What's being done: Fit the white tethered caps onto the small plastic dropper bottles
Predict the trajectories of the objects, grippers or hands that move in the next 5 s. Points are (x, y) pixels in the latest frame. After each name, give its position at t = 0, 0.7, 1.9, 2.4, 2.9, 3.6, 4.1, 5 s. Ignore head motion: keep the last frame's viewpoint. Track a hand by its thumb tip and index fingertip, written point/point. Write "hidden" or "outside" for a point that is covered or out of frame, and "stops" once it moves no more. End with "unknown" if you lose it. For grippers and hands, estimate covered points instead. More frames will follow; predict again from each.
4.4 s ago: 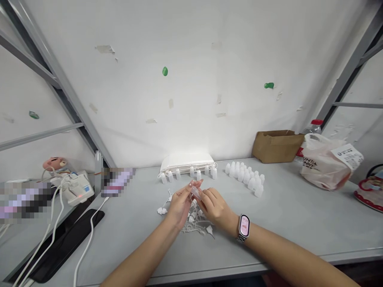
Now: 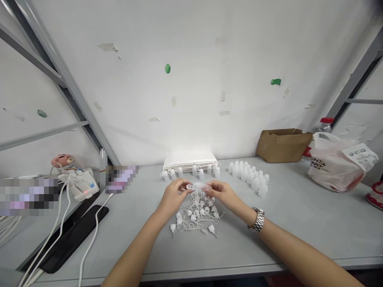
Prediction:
small translucent dropper bottle: (200, 187) (202, 194) (206, 191) (206, 193) (204, 191) (203, 185) (204, 191) (208, 187)
white tethered needle cap: (190, 187) (193, 192) (197, 192) (200, 194) (197, 192) (195, 190) (197, 193) (201, 189)
left hand: (191, 189)/(192, 185) (192, 193)/(196, 191) (198, 194)/(201, 189) (200, 195)/(202, 191) (196, 192)/(200, 189) (192, 191)/(200, 194) (198, 193)/(199, 194) (197, 189)/(202, 194)
right hand: (204, 188)/(204, 192) (202, 197)/(201, 193) (210, 180)/(205, 190) (208, 180)/(209, 195) (208, 185)/(211, 198) (208, 189)/(203, 178) (209, 182)/(216, 196) (213, 177)/(220, 191)

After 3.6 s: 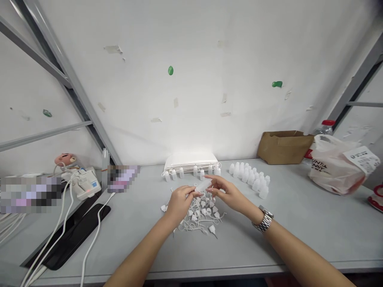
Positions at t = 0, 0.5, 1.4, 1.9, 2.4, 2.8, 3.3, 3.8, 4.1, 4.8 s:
small translucent dropper bottle: (204, 185) (205, 191) (209, 187) (219, 207) (241, 240) (207, 186) (207, 187) (206, 184) (205, 184) (203, 187)
white tethered needle cap: (196, 190) (198, 193) (202, 189) (201, 214) (210, 257) (199, 191) (200, 189) (199, 184) (198, 183) (195, 186)
left hand: (193, 191)/(201, 195) (199, 194)/(200, 194) (198, 189)/(204, 194) (184, 177)/(198, 183) (186, 178)/(197, 183) (185, 176)/(193, 173) (191, 181)/(192, 179) (191, 185)/(194, 182) (188, 179)/(192, 179) (188, 183)/(191, 181)
right hand: (210, 189)/(204, 179) (210, 182)/(217, 196) (215, 178)/(221, 192) (225, 191)/(229, 208) (254, 215)/(243, 232) (210, 177)/(215, 191) (212, 175)/(218, 195) (214, 177)/(213, 188) (213, 180)/(211, 187) (207, 190)/(206, 188)

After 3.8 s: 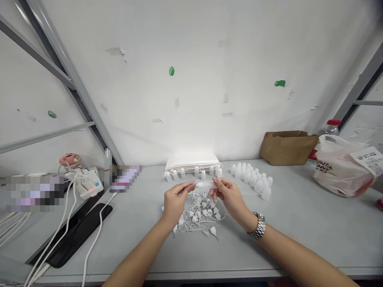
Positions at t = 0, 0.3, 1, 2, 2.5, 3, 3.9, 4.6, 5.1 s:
small translucent dropper bottle: (207, 185) (206, 185) (204, 188) (202, 191) (202, 192) (202, 187) (201, 188) (159, 178) (159, 180)
white tethered needle cap: (199, 185) (198, 184) (196, 187) (194, 189) (194, 189) (196, 185) (195, 183) (160, 173) (160, 175)
left hand: (192, 186)/(194, 183) (189, 180)/(193, 179) (189, 183)/(191, 182) (190, 183)/(193, 183) (191, 183)/(195, 183) (188, 179)/(196, 180) (198, 184)/(198, 179) (162, 175)/(160, 171) (163, 180)/(158, 174)
right hand: (215, 178)/(214, 189) (213, 181)/(212, 188) (208, 191)/(207, 189) (206, 195)/(204, 191) (205, 197)/(204, 192) (208, 186)/(207, 192) (207, 185)/(201, 194) (210, 180)/(204, 191) (216, 175)/(207, 186)

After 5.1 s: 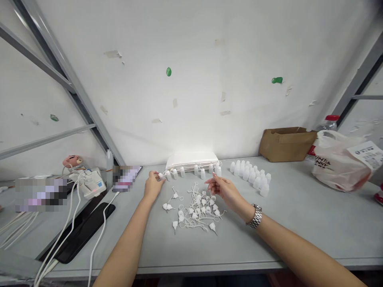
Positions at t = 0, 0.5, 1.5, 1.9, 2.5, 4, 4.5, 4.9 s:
small translucent dropper bottle: (232, 167) (233, 168) (223, 177) (218, 181) (212, 184) (200, 193) stops
white tethered needle cap: (169, 207) (169, 207) (169, 207) (169, 207) (172, 207) (192, 186) (195, 186) (197, 187)
left hand: (164, 179)/(159, 173) (164, 179)/(158, 172) (155, 175)/(140, 165) (180, 190)/(176, 191) (179, 192)/(178, 190) (192, 179)/(195, 180) (194, 181)/(199, 184) (197, 184)/(198, 184)
right hand: (214, 173)/(206, 184) (239, 163)/(240, 163) (223, 171)/(225, 175) (217, 181)/(220, 184) (210, 184)/(213, 186) (198, 195)/(202, 197) (199, 196)/(202, 197) (201, 195)/(201, 190)

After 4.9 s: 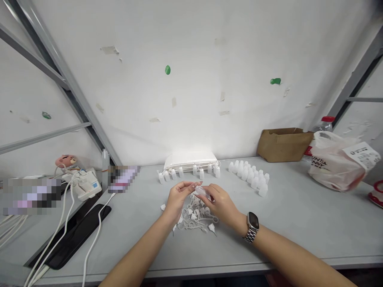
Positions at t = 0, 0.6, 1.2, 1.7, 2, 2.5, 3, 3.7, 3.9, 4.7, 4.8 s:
right hand: (200, 195)/(200, 191) (202, 193)/(199, 186) (204, 193)/(199, 185) (196, 190)/(200, 200) (198, 189)/(197, 192) (200, 197)/(196, 193) (198, 188)/(199, 199) (195, 198)/(197, 199) (199, 195)/(199, 201) stops

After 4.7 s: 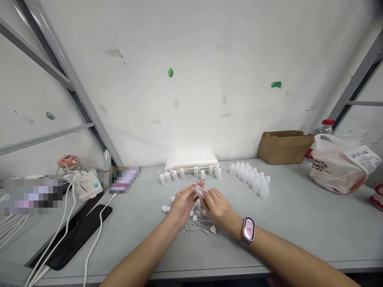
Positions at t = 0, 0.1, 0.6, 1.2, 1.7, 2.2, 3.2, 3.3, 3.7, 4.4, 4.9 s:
right hand: (202, 199)/(200, 202) (201, 198)/(200, 202) (200, 191)/(200, 199) (200, 196)/(202, 199) (201, 190)/(199, 191) (202, 198)/(200, 193) (202, 196)/(200, 190) (202, 196)/(200, 191) (202, 190)/(201, 197) (203, 189)/(200, 199) (202, 192)/(199, 195)

